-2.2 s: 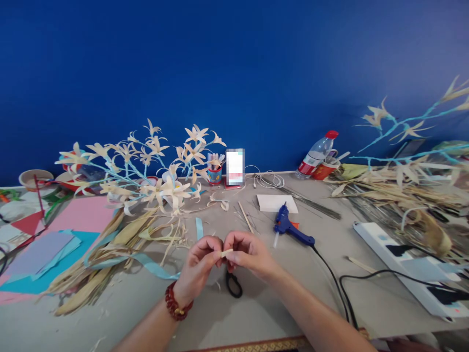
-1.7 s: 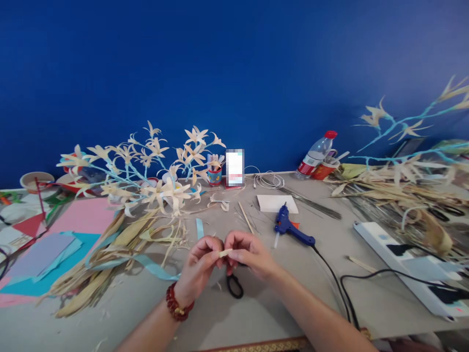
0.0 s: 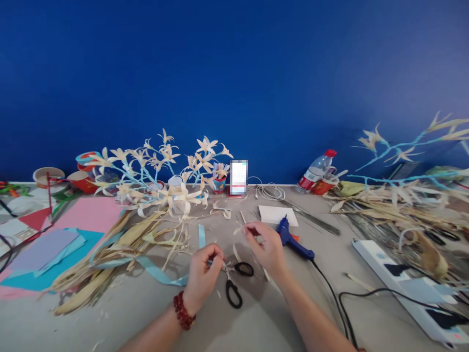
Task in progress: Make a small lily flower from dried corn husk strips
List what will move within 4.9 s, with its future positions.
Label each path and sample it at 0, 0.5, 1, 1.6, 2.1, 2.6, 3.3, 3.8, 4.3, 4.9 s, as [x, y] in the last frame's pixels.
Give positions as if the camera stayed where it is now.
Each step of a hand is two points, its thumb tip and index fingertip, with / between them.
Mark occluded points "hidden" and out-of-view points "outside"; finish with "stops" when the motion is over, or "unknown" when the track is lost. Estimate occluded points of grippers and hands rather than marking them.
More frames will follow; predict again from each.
black-handled scissors: [233, 277] [233, 277] [233, 277] [233, 277] [233, 277] [238, 277] [261, 285] [244, 290] [241, 289] [240, 277]
small corn husk petal: hidden hidden [228, 241] [225, 244] [221, 239] [218, 242] [219, 252] [215, 251] [208, 245] [218, 244]
left hand: [222, 253]/[223, 265] [227, 261]/[228, 272] [220, 249]/[223, 252] [223, 247]/[221, 243] [223, 251]/[220, 253] [223, 249]/[221, 252] [221, 249]/[228, 246] [223, 254]/[222, 234] [213, 243]/[207, 227] [219, 247]/[213, 229]
right hand: [245, 232]/[241, 234] [230, 209]/[229, 210] [239, 249]/[229, 243] [237, 245]/[226, 245] [240, 267]/[233, 259] [250, 285]/[251, 282] [253, 290]/[261, 289] [240, 304]/[249, 300] [235, 302]/[248, 303] [234, 281]/[245, 289]

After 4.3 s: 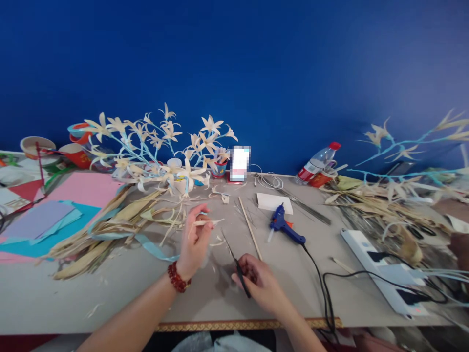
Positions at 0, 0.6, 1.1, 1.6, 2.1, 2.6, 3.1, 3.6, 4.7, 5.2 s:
black-handled scissors: [237, 264] [236, 254] [232, 254] [230, 254] [232, 256] [233, 259] [232, 257] [234, 259] [236, 257] [238, 255]
small corn husk petal: [207, 223] [218, 222] [215, 225] [214, 224] [213, 222] [216, 223] [217, 224] [218, 227] [222, 232] [222, 234]
left hand: [213, 222]/[208, 206] [219, 226]/[214, 209] [221, 228]/[222, 235] [220, 229]/[221, 238] [218, 228]/[220, 240] [221, 231]/[221, 243] [222, 232]/[221, 244] [222, 235]/[220, 245] [226, 241]/[223, 252] [225, 240]/[221, 252]
right hand: [230, 275]/[241, 276] [231, 257]/[240, 264] [226, 261]/[235, 266] [224, 262]/[234, 268] [224, 264]/[236, 271] [228, 268]/[238, 272] [226, 267]/[238, 270] [228, 269]/[241, 271] [231, 265]/[244, 269] [233, 263]/[246, 267]

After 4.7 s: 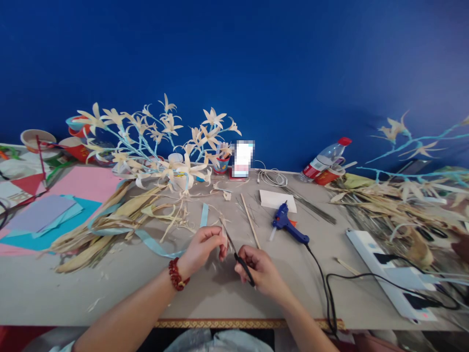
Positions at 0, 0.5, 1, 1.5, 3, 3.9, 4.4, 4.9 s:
black-handled scissors: [237, 256] [239, 254] [242, 220] [246, 224] [224, 236] stops
small corn husk petal: [223, 231] [223, 233] [227, 234] [234, 244] [209, 211] [209, 212] [209, 211] [213, 216]
left hand: [227, 239]/[224, 251] [226, 239]/[221, 251] [230, 236]/[224, 246] [235, 245]/[233, 257] [213, 215]/[211, 219] [211, 213]/[208, 217] [210, 214]/[208, 216] [215, 218]/[212, 221]
right hand: [232, 264]/[245, 269] [234, 262]/[247, 267] [234, 236]/[240, 227] [241, 243]/[236, 228] [222, 246]/[227, 244] [221, 245]/[228, 245] [220, 245]/[231, 246] [225, 245]/[232, 245]

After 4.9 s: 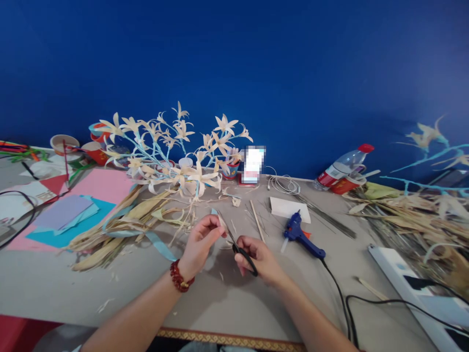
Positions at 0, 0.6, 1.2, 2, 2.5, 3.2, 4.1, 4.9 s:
black-handled scissors: [237, 247] [238, 247] [238, 247] [240, 247] [245, 240] [241, 244] [240, 248] [246, 263]
small corn husk petal: [222, 224] [224, 226] [225, 226] [225, 228] [226, 227] [224, 226] [226, 227] [234, 253]
left hand: [225, 227]/[221, 229] [226, 230]/[224, 231] [227, 230]/[223, 231] [227, 230]/[223, 233] [228, 231]/[226, 234] [227, 229]/[222, 233] [227, 229]/[224, 233] [236, 252]/[233, 260]
right hand: [234, 256]/[241, 256] [236, 256]/[243, 257] [236, 256]/[243, 258] [239, 257]/[245, 259] [241, 246]/[252, 249] [235, 253]/[244, 256] [247, 257]/[248, 249] [243, 247]/[240, 248]

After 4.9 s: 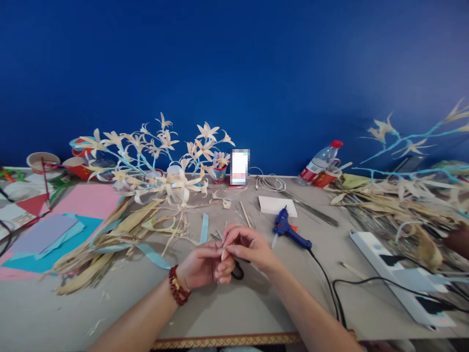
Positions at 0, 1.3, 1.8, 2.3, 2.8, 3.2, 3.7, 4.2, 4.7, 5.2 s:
small corn husk petal: [224, 253] [226, 242] [226, 242] [226, 243] [226, 242] stops
left hand: [225, 252]/[224, 260] [224, 242]/[225, 250] [224, 244]/[226, 250] [222, 241]/[223, 250] [223, 244]/[223, 252] [224, 246]/[225, 254] [223, 244]/[224, 253] stops

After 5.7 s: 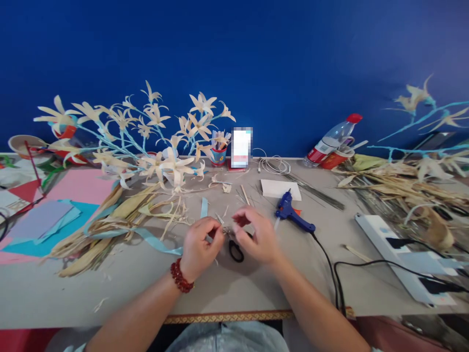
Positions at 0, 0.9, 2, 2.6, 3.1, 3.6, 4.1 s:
black-handled scissors: [235, 243] [235, 243] [235, 243] [234, 242] [237, 220] [231, 234] [229, 234]
small corn husk petal: [226, 226] [223, 227] [228, 229] [216, 219] [209, 218] [209, 219] [210, 222]
left hand: [220, 228]/[220, 237] [220, 228]/[220, 238] [227, 229]/[226, 232] [217, 218]/[217, 227] [209, 215]/[211, 225] stops
right hand: [237, 225]/[234, 221] [243, 218]/[242, 222] [234, 231]/[234, 234] [240, 248]/[244, 239] [240, 231]/[245, 222] [232, 250]/[241, 239] [230, 247]/[240, 240]

